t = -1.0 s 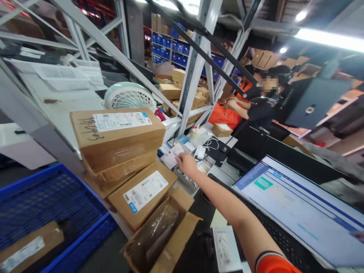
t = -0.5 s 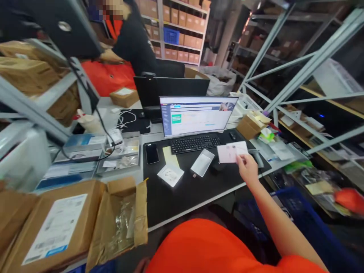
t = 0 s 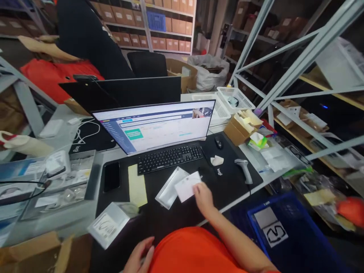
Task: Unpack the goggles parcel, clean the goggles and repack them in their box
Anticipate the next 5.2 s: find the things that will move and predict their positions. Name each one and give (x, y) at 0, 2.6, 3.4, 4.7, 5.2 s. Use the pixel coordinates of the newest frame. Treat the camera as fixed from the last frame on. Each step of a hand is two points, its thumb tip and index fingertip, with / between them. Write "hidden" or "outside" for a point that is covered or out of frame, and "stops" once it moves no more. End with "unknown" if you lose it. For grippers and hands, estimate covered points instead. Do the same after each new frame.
white printed paper card: (188, 186) hidden (174, 186) stops
left hand: (159, 236)/(158, 230) (203, 188)/(200, 180) (155, 170)/(152, 164) (158, 172)/(152, 165) (155, 172)/(147, 168)
right hand: (196, 185)/(196, 192) (253, 225)/(245, 220) (218, 145)/(220, 140) (217, 144)/(221, 138) (167, 164)/(164, 158)

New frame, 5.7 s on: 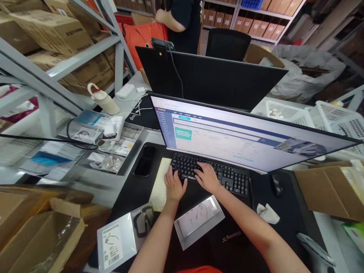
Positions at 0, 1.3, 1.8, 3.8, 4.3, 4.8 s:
goggles product box with barcode label: (125, 235) (125, 235) (125, 235) (127, 225) (142, 226) (154, 244)
gray handheld barcode scanner: (316, 250) (316, 250) (317, 267) hidden hidden outside
left hand: (185, 177)/(177, 170) (184, 176)/(178, 169) (183, 174)/(175, 167) (138, 228)/(91, 228) (150, 244)/(112, 238) outside
right hand: (195, 175)/(193, 170) (211, 175)/(208, 169) (300, 232)/(299, 224) (285, 203)/(295, 195) unknown

